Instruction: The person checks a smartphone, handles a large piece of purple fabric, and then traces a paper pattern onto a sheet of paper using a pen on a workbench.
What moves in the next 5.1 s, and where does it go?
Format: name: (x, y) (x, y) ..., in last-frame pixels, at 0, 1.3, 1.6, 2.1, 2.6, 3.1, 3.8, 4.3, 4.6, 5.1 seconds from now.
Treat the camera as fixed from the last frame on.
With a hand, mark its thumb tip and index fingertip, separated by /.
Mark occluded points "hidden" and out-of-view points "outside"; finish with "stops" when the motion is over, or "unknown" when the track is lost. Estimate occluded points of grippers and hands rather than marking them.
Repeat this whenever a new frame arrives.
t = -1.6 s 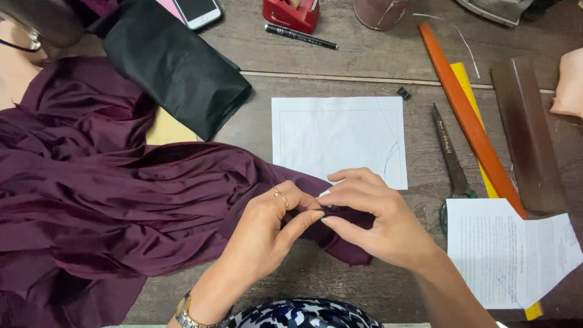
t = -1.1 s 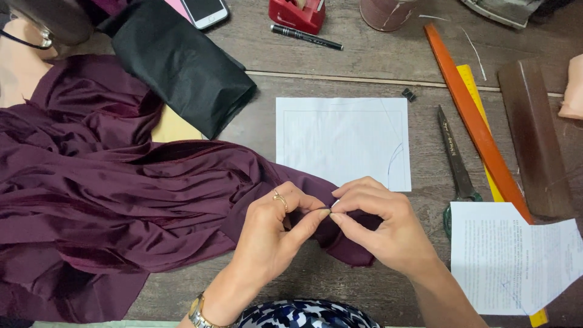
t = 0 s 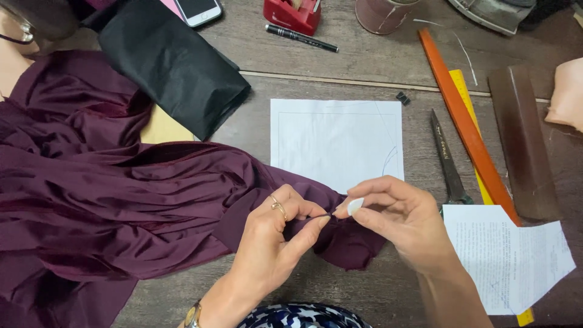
white tailor's chalk: (355, 207) (353, 207) (333, 216) (321, 219) (314, 220) (336, 211) (332, 217) (343, 210) (327, 220) (336, 216)
right hand: (355, 214)/(350, 197) (354, 211)/(356, 203) (345, 215)/(336, 212) (339, 218)/(328, 219) (338, 219)/(321, 219) (355, 212)/(344, 213) (346, 221)/(336, 223) (359, 211)/(349, 216) (346, 222)/(335, 223) (354, 219)/(343, 221)

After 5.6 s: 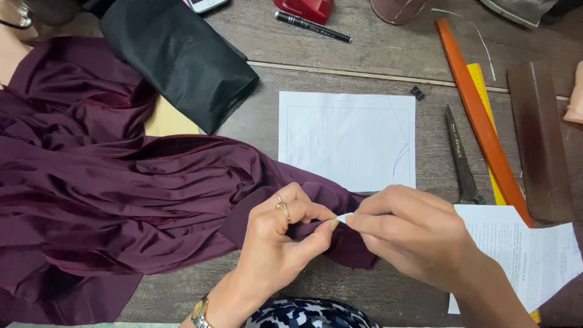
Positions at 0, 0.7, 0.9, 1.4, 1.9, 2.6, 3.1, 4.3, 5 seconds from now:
purple satin fabric: (139, 196) (141, 196) (141, 197) (141, 197) (141, 196) (141, 195) (138, 196) (142, 142) (138, 192)
white tailor's chalk: (343, 218) (335, 222) (332, 222) (354, 211) (342, 215) (349, 209) (328, 218) outside hidden
left hand: (335, 223)/(334, 219) (332, 225)/(335, 220) (332, 224)/(333, 221) (335, 222)/(333, 213) (334, 220)/(327, 221) (333, 219)/(326, 225) (328, 220)/(328, 222) (299, 180)/(295, 188) (289, 183)/(291, 186)
right hand: (361, 222)/(351, 223) (351, 223)/(338, 227) (350, 227)/(338, 227) (373, 211)/(362, 212) (363, 215)/(350, 217) (363, 209)/(354, 211) (349, 216)/(338, 219) outside (331, 201)/(330, 195)

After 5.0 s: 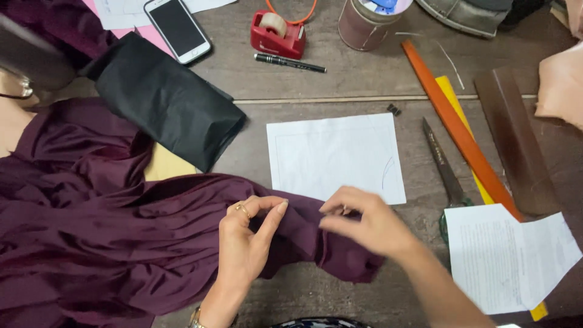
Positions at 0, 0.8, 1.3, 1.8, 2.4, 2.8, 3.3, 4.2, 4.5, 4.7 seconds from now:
purple satin fabric: (146, 232) (153, 239) (154, 232) (145, 238) (141, 240) (147, 237) (154, 235) (158, 223) (157, 221) (159, 229)
left hand: (283, 206)/(286, 208) (298, 209)/(299, 205) (309, 213)/(306, 213) (281, 204)/(282, 203) (266, 226)/(267, 225) (289, 233)/(287, 228) (318, 211)/(324, 207) (302, 199)/(353, 225) (318, 218)/(332, 212) (312, 207)/(323, 192)
right hand: (326, 217)/(324, 211) (333, 254)/(334, 254) (331, 253)/(336, 252) (340, 232)/(340, 230) (352, 218)/(354, 220) (350, 226)/(350, 226) (357, 237)/(354, 237) (346, 262)/(341, 271) (385, 258)/(373, 266) (409, 239)/(398, 248)

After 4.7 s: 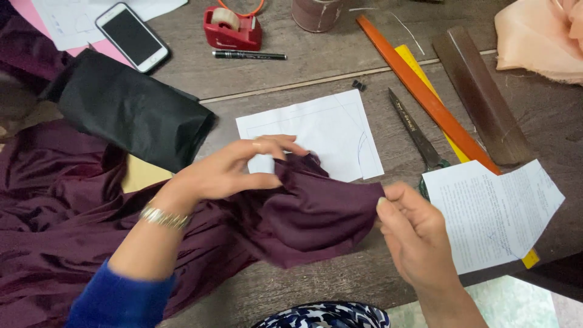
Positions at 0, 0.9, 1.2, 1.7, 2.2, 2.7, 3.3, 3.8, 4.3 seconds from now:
purple satin fabric: (118, 232) (122, 224) (116, 219) (130, 223) (147, 225) (159, 219) stops
left hand: (276, 190)/(284, 174) (280, 160)/(284, 145) (258, 164)/(242, 137) (226, 183)/(230, 149) (273, 235)/(257, 228) (290, 201)/(292, 187) (281, 220)/(280, 203) (250, 226)/(249, 209) (259, 201)/(256, 194)
right hand: (375, 206)/(366, 216) (333, 192)/(324, 199) (338, 196)/(325, 206) (322, 213)/(324, 213) (323, 215)/(327, 214) (324, 211)/(325, 207) (326, 211)/(330, 208) (302, 223)/(300, 212) (296, 232)/(296, 219)

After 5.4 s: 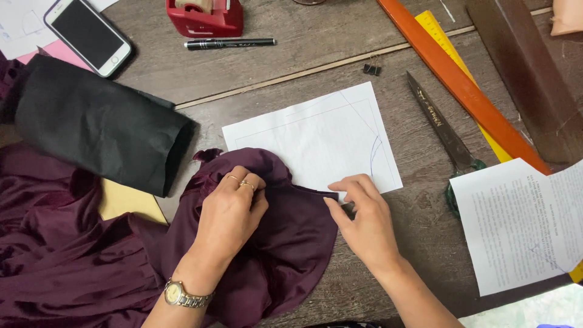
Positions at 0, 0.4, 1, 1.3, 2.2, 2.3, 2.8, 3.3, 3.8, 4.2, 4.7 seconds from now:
purple satin fabric: (141, 251) (136, 252) (137, 250) (139, 246) (137, 248) (136, 248) (135, 251) (286, 231) stops
brown wooden block: (530, 77) (530, 77) (530, 77) (530, 77) (530, 77) (530, 77) (530, 77) (530, 77) (530, 77) (533, 65) (573, 49)
left hand: (258, 194)/(259, 190) (257, 195)/(257, 193) (258, 200)/(258, 198) (259, 200)/(259, 197) (255, 174)/(243, 151) (257, 180)/(241, 148) (248, 185)/(235, 160) (288, 183)/(284, 156) (292, 147)/(291, 118) (372, 165)/(365, 145) (451, 164)/(426, 155)
right hand: (329, 201)/(329, 190) (304, 178)/(301, 175) (298, 172)/(295, 174) (290, 181)/(289, 176) (355, 178)/(351, 178) (348, 195)/(347, 196) (334, 212)/(339, 208) (424, 175)/(422, 175) (524, 173)/(541, 160) (530, 130)/(569, 100) outside

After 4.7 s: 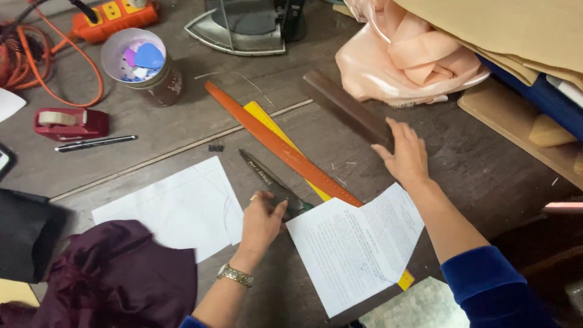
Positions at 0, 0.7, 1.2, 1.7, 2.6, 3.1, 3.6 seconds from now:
brown wooden block: (351, 111) (364, 109) stops
orange curved ruler: (281, 148) (294, 143) (327, 111) stops
yellow ruler: (320, 191) (332, 183) (367, 151) (370, 155) stops
green-handled tailor's scissors: (281, 191) (307, 174) (345, 148) stops
printed paper pattern piece: (353, 248) (375, 237) (426, 198) (406, 192) stops
white paper sheet with traced lines: (173, 212) (173, 212) (173, 212) (197, 183) (300, 163) hidden hidden
left hand: (285, 204)/(274, 198) (311, 185)/(299, 180) (253, 178)/(253, 166) (179, 199)/(170, 170) (267, 169)/(265, 160) unknown
right hand: (376, 147)/(388, 122) (371, 208)/(372, 187) (374, 176)/(372, 167) (419, 108)/(415, 105) (528, 77)/(529, 65) (569, 101)/outside (532, 64)/(545, 20)

